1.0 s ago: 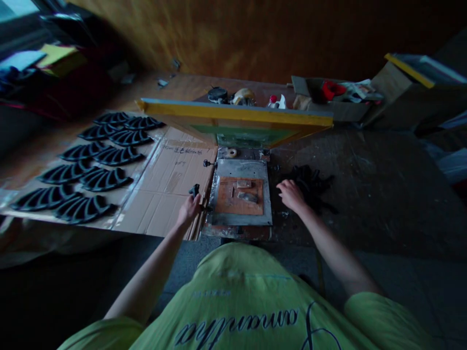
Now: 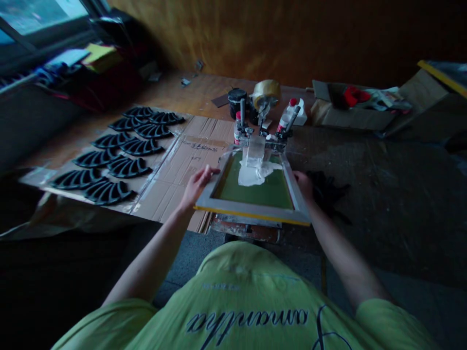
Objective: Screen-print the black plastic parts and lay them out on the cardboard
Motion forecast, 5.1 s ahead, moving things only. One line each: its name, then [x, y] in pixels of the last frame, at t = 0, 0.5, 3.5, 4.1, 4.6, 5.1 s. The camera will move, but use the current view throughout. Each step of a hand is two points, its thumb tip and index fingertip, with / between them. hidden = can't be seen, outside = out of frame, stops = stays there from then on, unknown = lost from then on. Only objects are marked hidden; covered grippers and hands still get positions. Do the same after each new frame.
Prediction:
yellow-edged printing screen frame: [255, 185] [252, 189] [254, 188] [252, 189] [252, 188] [266, 126]
clear ink squeegee: [255, 151] [251, 183] [255, 155] [252, 196] [250, 177] hidden
left hand: [213, 168]/[219, 168] [226, 192]/[222, 186] [213, 176]/[220, 173] [225, 194]/[223, 188] [224, 193]/[220, 186] [197, 124]/[217, 128]
right hand: [283, 175]/[278, 169] [257, 189]/[252, 190] unknown

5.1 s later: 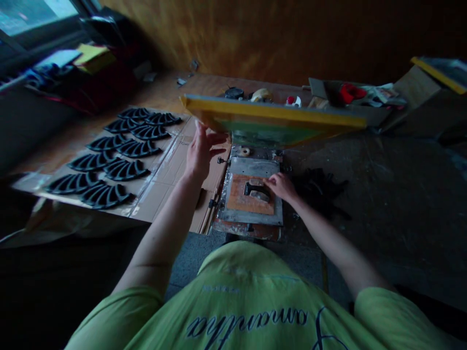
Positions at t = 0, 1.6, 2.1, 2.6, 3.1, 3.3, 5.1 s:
yellow-edged printing screen frame: [266, 124] [263, 134] [252, 188] [253, 188] [256, 183] [265, 135] [258, 179]
clear ink squeegee: hidden hidden [251, 171] [252, 184] [256, 150] stops
black plastic part: hidden [250, 188] hidden hidden hidden [173, 200] [173, 200]
left hand: [196, 123]/[216, 127] [198, 124]/[219, 132] [226, 191]/[222, 185] [225, 191]/[223, 186] [211, 167]/[221, 169] [200, 124]/[219, 133] [207, 164]/[220, 168]
right hand: [268, 176]/[273, 180] [258, 190]/[253, 187] [251, 174]/[252, 167] [252, 190]/[251, 192] [278, 143]/[280, 138] [268, 179]/[274, 179] unknown

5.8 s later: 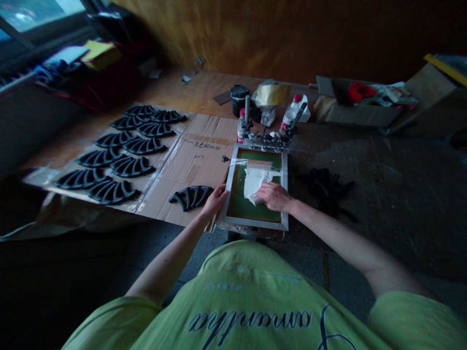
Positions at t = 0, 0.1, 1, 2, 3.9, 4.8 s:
yellow-edged printing screen frame: [257, 188] [257, 187] [275, 122] [275, 131] stops
clear ink squeegee: [258, 193] [259, 186] hidden hidden [270, 126] [270, 126]
black plastic part: [207, 194] [207, 194] [207, 194] [207, 194] [207, 122] [207, 117]
black plastic part: [198, 194] [198, 194] [198, 194] [198, 194] [202, 119] [201, 116]
black plastic part: [190, 195] [190, 195] [190, 195] [190, 195] [194, 114] [196, 116]
black plastic part: [180, 198] [180, 198] [180, 198] [180, 198] [190, 112] [190, 116]
black plastic part: hidden hidden [259, 189] [172, 202] [187, 112] [185, 115]
black plastic part: hidden hidden hidden [317, 177] [258, 193] [255, 188]
left hand: [229, 191]/[228, 186] [229, 191]/[228, 186] [208, 121]/[225, 125] [181, 199]/[181, 207] [202, 131]/[203, 124] [195, 133]/[195, 130]
right hand: [260, 196]/[259, 198] [259, 191]/[258, 192] [269, 182]/[276, 182] [318, 179]/[317, 177] [260, 195]/[257, 187] [256, 189]/[256, 181]

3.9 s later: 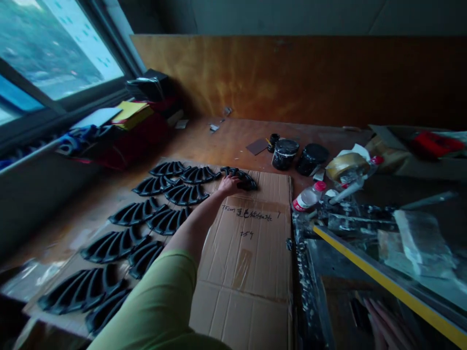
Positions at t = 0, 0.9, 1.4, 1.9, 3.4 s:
yellow-edged printing screen frame: [416, 261] [416, 261] [438, 246] hidden [436, 303]
black plastic part: [360, 314] [382, 334] [394, 342] hidden outside
left hand: [242, 191]/[241, 182] [245, 206]/[242, 199] [425, 302]/[387, 277] unknown
right hand: [371, 324]/[360, 305] [371, 321]/[359, 297] outside/[353, 335] [426, 310]/[421, 278] [439, 287]/[420, 278]

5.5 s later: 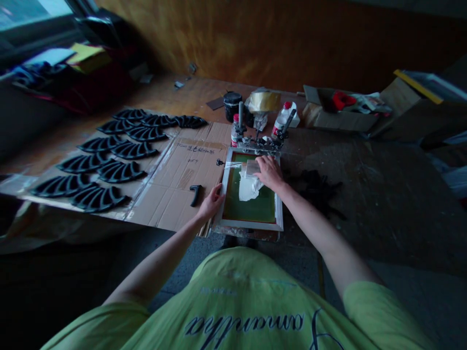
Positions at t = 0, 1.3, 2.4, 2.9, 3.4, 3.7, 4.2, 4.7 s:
yellow-edged printing screen frame: [250, 189] [267, 141] [272, 125] [266, 126] [257, 169] [252, 189] [253, 188] [264, 160]
clear ink squeegee: [252, 170] [259, 124] hidden hidden [252, 168] [251, 191] [252, 193] [259, 137]
black plastic part: hidden [254, 190] [188, 192] stops
black plastic part: hidden hidden [307, 191] [249, 189] hidden hidden hidden [255, 191]
left hand: [226, 196]/[222, 186] [202, 127]/[222, 134] [195, 196]/[190, 199] [202, 121]/[221, 126] unknown
right hand: [256, 172]/[256, 163] [265, 182]/[271, 183] [306, 193]/[303, 190] [253, 193]/[247, 190] [257, 172]/[258, 160] [256, 192]/[253, 195] [252, 196]/[250, 195] [281, 165]/[283, 166]

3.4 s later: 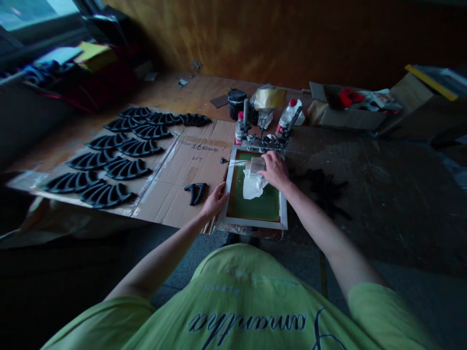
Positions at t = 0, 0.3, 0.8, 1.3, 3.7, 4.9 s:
yellow-edged printing screen frame: [261, 168] [256, 188] [256, 187] [268, 158] [256, 188] [267, 157]
clear ink squeegee: [258, 166] [257, 189] [257, 192] [265, 135] [254, 175] [266, 137]
right hand: [261, 170]/[263, 158] [260, 191]/[258, 193] [256, 194]/[254, 194] [286, 163]/[288, 165] [257, 180]/[257, 178] [286, 167]/[287, 172]

